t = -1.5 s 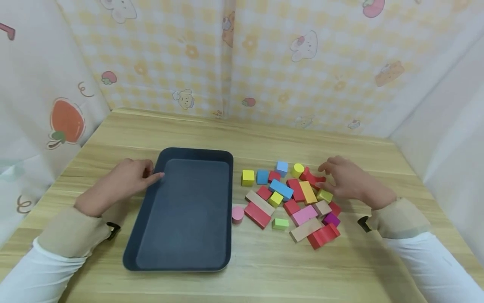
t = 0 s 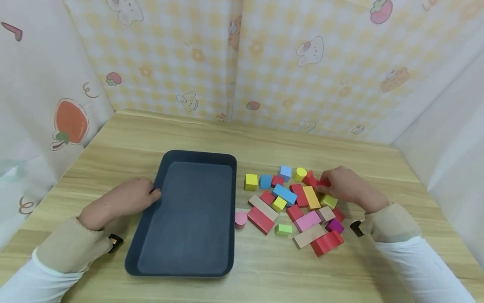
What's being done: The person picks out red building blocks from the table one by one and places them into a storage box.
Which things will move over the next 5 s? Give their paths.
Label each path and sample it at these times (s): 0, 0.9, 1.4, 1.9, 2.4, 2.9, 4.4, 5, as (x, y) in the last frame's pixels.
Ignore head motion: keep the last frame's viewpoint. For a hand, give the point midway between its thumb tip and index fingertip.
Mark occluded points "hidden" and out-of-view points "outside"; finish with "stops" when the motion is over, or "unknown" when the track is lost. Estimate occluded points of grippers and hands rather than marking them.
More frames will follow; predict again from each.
red arch block: (315, 181) (301, 162) (278, 155) (255, 152) (227, 161) (208, 164) (179, 164) (177, 166)
right hand: (317, 191) (304, 172) (282, 165) (262, 163) (236, 169) (214, 170) (185, 167) (182, 169)

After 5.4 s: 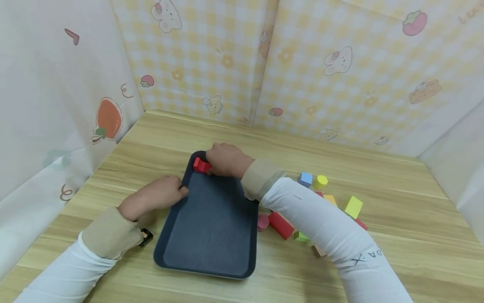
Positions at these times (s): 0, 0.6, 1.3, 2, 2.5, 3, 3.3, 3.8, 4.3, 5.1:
right hand: (208, 171) (209, 172) (214, 165) (236, 161) (253, 165) (267, 179) (274, 185) (282, 204) stops

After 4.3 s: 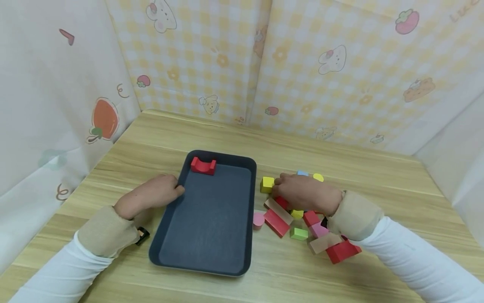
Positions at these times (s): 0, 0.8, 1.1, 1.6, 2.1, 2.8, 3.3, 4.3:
red cube block: (281, 203) (281, 203) (280, 202) (280, 198) (274, 186) (251, 180) (239, 172) (225, 170)
right hand: (278, 207) (277, 205) (277, 206) (277, 204) (270, 192) (247, 184) (236, 175) (223, 172)

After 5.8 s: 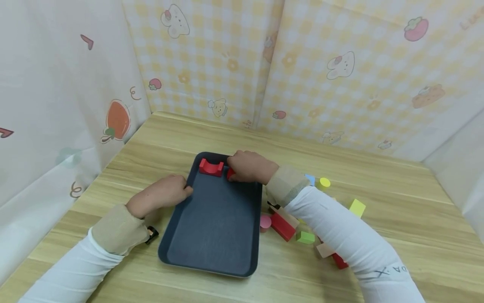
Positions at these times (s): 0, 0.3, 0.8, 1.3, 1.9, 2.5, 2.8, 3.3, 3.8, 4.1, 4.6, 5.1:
red cube block: hidden hidden hidden hidden (299, 191) (299, 191) (299, 190) (299, 189) (298, 188) (300, 184) (297, 174) (291, 167)
right hand: (228, 177) (229, 177) (233, 174) (249, 173) (280, 180) (302, 190) (301, 195) (301, 195) (300, 194) (302, 192) (299, 181) (291, 173)

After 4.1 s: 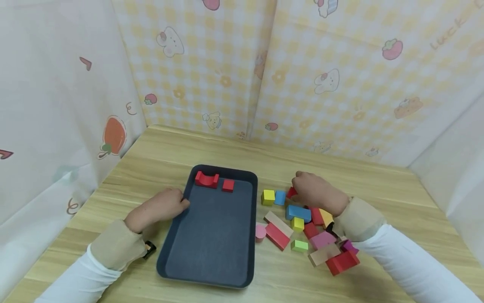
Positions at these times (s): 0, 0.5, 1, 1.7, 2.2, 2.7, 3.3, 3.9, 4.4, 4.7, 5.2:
red cube block: (292, 193) (289, 183) (283, 176) (252, 180) (244, 185) stops
right hand: (294, 200) (291, 190) (283, 182) (251, 185) (243, 189) (243, 190) (243, 191) (241, 191) (252, 190) (262, 189) (271, 207)

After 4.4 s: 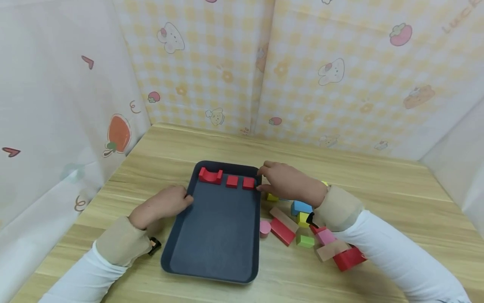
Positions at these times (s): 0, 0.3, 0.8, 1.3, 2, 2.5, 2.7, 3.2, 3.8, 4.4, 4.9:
long red rectangular block: (282, 231) (282, 231) (282, 231) (282, 231) (281, 233) (282, 235) (282, 234) (285, 218) (275, 196) (259, 188) (245, 184)
right hand: (256, 185) (266, 185) (275, 203) (279, 229) (277, 235) (277, 236) (278, 236) (280, 223) (271, 200) (254, 192) (240, 188)

